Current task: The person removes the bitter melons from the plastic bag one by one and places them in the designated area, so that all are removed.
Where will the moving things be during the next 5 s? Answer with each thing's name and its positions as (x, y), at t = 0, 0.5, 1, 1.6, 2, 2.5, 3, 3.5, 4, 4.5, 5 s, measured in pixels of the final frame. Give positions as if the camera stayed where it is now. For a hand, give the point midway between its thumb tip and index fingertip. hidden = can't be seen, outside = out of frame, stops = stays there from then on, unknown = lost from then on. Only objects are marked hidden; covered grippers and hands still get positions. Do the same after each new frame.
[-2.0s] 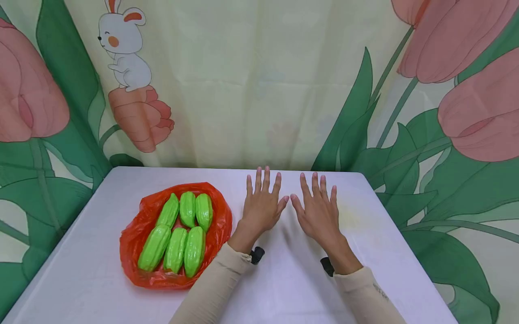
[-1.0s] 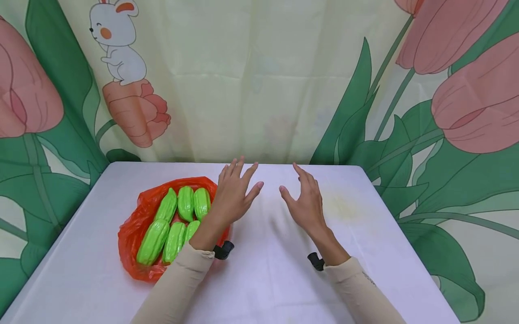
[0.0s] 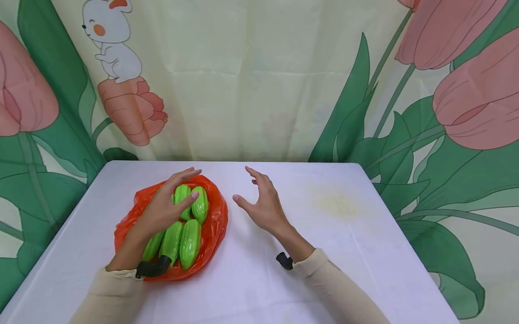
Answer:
green bitter melon: (200, 204) (200, 204) (200, 204) (200, 204) (200, 204) (199, 202) (198, 203) (199, 203) (198, 198) (197, 190) (209, 181)
left hand: (202, 184) (172, 190) (149, 201) (140, 210) stops
right hand: (242, 182) (224, 185) (209, 187) (196, 193) (195, 196) (197, 198) (196, 200) (197, 200) (197, 196) (197, 187) (210, 178)

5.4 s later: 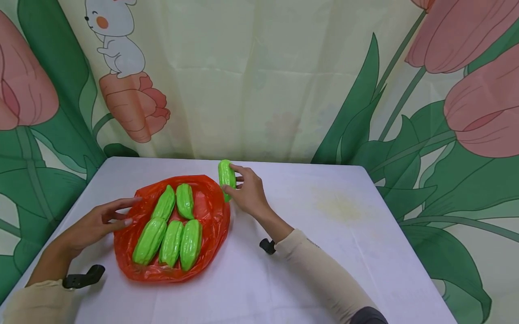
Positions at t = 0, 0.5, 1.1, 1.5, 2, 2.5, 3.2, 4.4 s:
green bitter melon: (227, 179) (238, 184) (240, 196) stops
right hand: (228, 176) (240, 182) (241, 194) (240, 195) (242, 195) (240, 194) (224, 181) (187, 187)

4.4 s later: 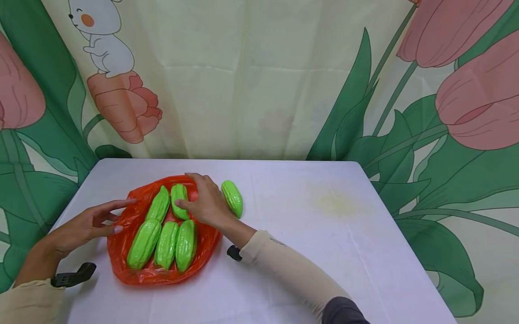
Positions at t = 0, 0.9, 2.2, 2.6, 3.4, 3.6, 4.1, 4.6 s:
green bitter melon: (179, 201) (179, 200) (179, 200) (178, 199) (175, 191) (175, 188) (176, 179) (185, 172)
right hand: (181, 187) (176, 195) (177, 198) (177, 197) (176, 191) (175, 188) (178, 180) (188, 174)

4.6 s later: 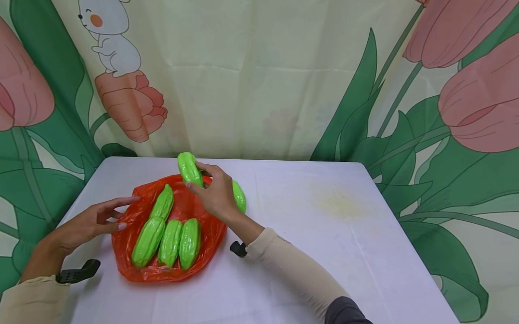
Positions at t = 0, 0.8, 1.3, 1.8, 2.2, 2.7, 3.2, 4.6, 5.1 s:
green bitter melon: (191, 171) (223, 172) (242, 176) (249, 184) (251, 189) (250, 192) (252, 193) stops
right hand: (193, 173) (226, 174) (246, 178) (253, 185) (254, 189) (254, 193) (255, 191) (182, 186) (170, 186)

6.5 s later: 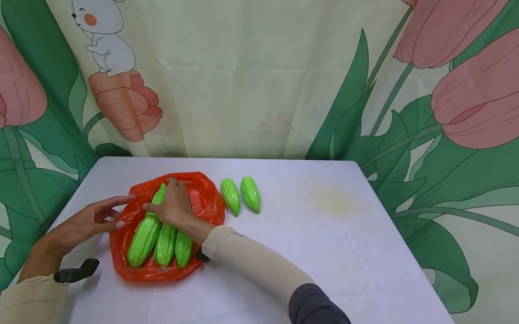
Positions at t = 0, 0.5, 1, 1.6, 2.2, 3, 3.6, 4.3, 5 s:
green bitter melon: (157, 201) (158, 200) (159, 199) (159, 199) (160, 199) (161, 199) (162, 198) (165, 193) (184, 182)
right hand: (156, 194) (156, 200) (159, 202) (158, 203) (162, 198) (162, 201) (163, 194) (167, 186) (186, 176)

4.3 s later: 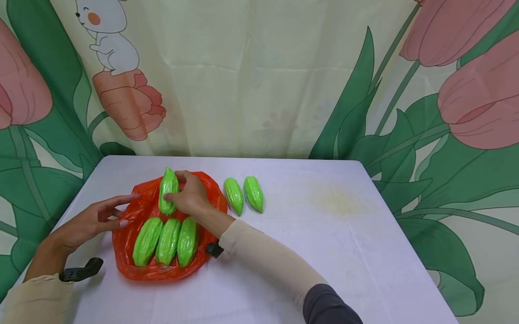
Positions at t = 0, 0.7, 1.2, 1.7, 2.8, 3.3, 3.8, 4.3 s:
green bitter melon: (168, 192) (186, 181) (208, 176) (234, 171) (270, 181) (273, 190) stops
right hand: (170, 185) (189, 175) (211, 169) (237, 165) (275, 175) (276, 184) (276, 186) (279, 183)

